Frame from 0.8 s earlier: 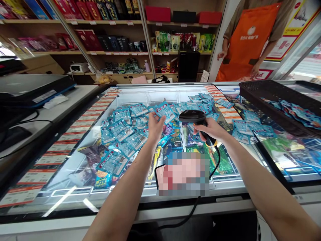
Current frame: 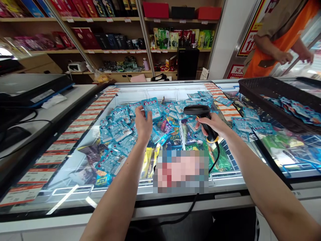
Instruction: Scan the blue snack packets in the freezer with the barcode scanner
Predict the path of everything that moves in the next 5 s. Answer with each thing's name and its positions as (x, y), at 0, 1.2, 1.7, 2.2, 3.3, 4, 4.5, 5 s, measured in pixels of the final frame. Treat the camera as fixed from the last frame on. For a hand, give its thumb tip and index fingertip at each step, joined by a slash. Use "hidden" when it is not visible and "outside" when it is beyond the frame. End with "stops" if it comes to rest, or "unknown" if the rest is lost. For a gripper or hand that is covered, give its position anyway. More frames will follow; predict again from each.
black barcode scanner: (202, 115) (210, 111) (208, 112) (203, 114) (198, 118) (200, 116) (209, 110) (210, 110)
blue snack packet: (193, 124) (194, 122) (178, 115) (162, 110) (164, 109) (164, 111) (147, 108) (148, 112)
left hand: (152, 112)/(146, 108) (196, 130)/(192, 121) (177, 118)/(174, 116) (163, 113)/(158, 115) (166, 113)/(161, 114) (165, 114)/(160, 114) (148, 113)/(142, 108) (152, 116)/(154, 109)
right hand: (199, 120)/(197, 122) (205, 115)/(204, 117) (203, 117)/(202, 118) (200, 120)/(199, 122) (197, 125)/(198, 128) (198, 122)/(197, 123) (204, 114)/(203, 116) (206, 114)/(205, 115)

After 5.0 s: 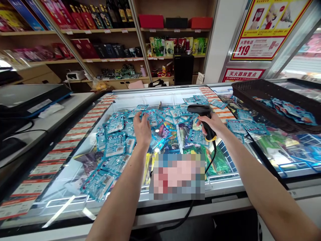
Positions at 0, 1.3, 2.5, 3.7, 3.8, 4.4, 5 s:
black barcode scanner: (204, 114) (206, 112) (195, 118) (191, 120) (191, 120) (191, 119) (200, 113)
blue snack packet: (195, 137) (193, 134) (164, 116) (163, 116) (163, 116) (164, 115) (148, 109)
left hand: (149, 122)/(150, 115) (195, 139)/(194, 130) (164, 120)/(159, 119) (164, 121)/(161, 118) (164, 122)/(161, 118) (165, 121)/(164, 121) (150, 116)/(143, 111)
right hand: (199, 118)/(200, 119) (202, 117)/(201, 121) (192, 125)/(192, 128) (188, 129)/(188, 131) (188, 129)/(188, 131) (188, 128)/(188, 130) (196, 118)/(195, 119)

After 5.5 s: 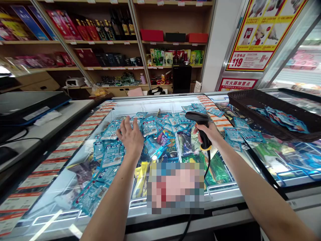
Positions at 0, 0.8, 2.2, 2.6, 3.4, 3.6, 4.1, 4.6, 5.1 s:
black barcode scanner: (202, 122) (200, 123) (194, 128) (193, 128) (197, 125) stops
blue snack packet: hidden (170, 123) (162, 122) (163, 122) (150, 117) (140, 123) (144, 126) hidden hidden
left hand: (141, 129)/(139, 119) (178, 128)/(173, 118) (163, 125)/(157, 127) (163, 125)/(159, 126) (149, 121)/(148, 119) (137, 122)/(134, 118) (158, 129)/(160, 123) (169, 133)/(171, 130) (190, 146)/(192, 135)
right hand: (197, 126)/(197, 127) (195, 127)/(195, 131) (191, 135)/(191, 137) (190, 136)/(191, 139) (193, 131)/(194, 135) (194, 131)/(195, 137) (193, 131)/(196, 135) (194, 131)/(195, 136) (195, 129)/(196, 133)

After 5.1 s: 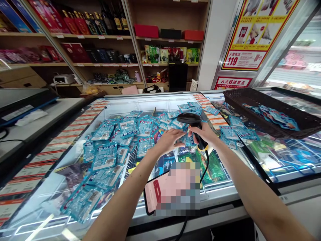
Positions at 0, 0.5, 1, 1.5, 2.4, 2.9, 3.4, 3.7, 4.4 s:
black barcode scanner: (194, 123) (194, 123) (189, 126) (186, 129) (192, 125) (195, 123) (197, 121) stops
blue snack packet: (184, 139) (165, 121) (154, 121) (156, 121) (152, 120) (136, 126) (139, 129) stops
left hand: (186, 145)/(188, 134) (165, 123)/(162, 123) (155, 125)/(149, 126) (155, 125)/(148, 129) (151, 123)/(148, 123) (136, 126)/(127, 116) (168, 123)/(168, 115) (178, 123)/(176, 116) (178, 121)/(174, 112)
right hand: (190, 128)/(191, 132) (190, 128)/(189, 133) (186, 134)/(187, 136) (185, 138)/(187, 141) (188, 132)/(188, 136) (191, 128)/(191, 132) (193, 127)/(193, 131) stops

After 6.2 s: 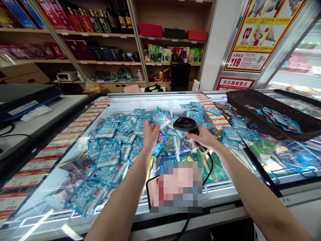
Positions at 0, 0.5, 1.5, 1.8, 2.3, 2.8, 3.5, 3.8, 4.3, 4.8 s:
black barcode scanner: (191, 127) (196, 124) (198, 122) (197, 123) (196, 123) (196, 123) (195, 124) (194, 125) (191, 128) (191, 127)
blue snack packet: (161, 118) (157, 117) (146, 128) (146, 128) (146, 128) (146, 128) hidden hidden hidden hidden
blue snack packet: hidden hidden (166, 119) (166, 119) (167, 122) (165, 121) (158, 118) stops
left hand: (161, 122)/(155, 122) (157, 121)/(153, 118) (172, 131)/(174, 126) (173, 129)/(171, 129) (168, 127)/(166, 121) (164, 127)/(161, 122) (158, 122)/(150, 115) (157, 122)/(150, 117) stops
right hand: (188, 136)/(190, 138) (191, 130)/(192, 135) (193, 129)/(194, 133) (192, 129)/(194, 134) (192, 130)/(193, 134) (192, 130)/(193, 135) (191, 130)/(192, 136) (191, 132)/(192, 136) (188, 136)/(190, 138) (189, 136)/(189, 138)

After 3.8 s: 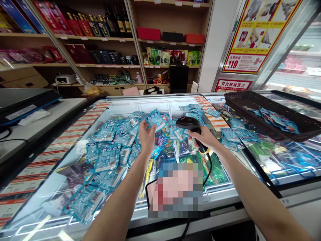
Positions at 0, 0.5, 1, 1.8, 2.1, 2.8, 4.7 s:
black barcode scanner: (193, 127) (190, 130) (190, 129) (198, 123) (199, 123) (200, 122) (191, 131)
blue snack packet: (155, 120) (156, 121) (155, 120) (146, 115) (131, 125) (139, 128) (139, 128)
blue snack packet: hidden hidden hidden (173, 125) (173, 125) (173, 125) (160, 123)
left hand: (156, 124)/(149, 120) (156, 125)/(151, 121) (156, 125)/(150, 121) (146, 120)/(141, 115) (137, 125)/(134, 117) (179, 137)/(181, 126) (159, 127)/(158, 127)
right hand: (190, 134)/(191, 138) (188, 138)/(189, 140) (188, 138)/(188, 140) (194, 129)/(194, 133) (195, 128)/(194, 130) (196, 128)/(195, 130) (188, 140)/(189, 143)

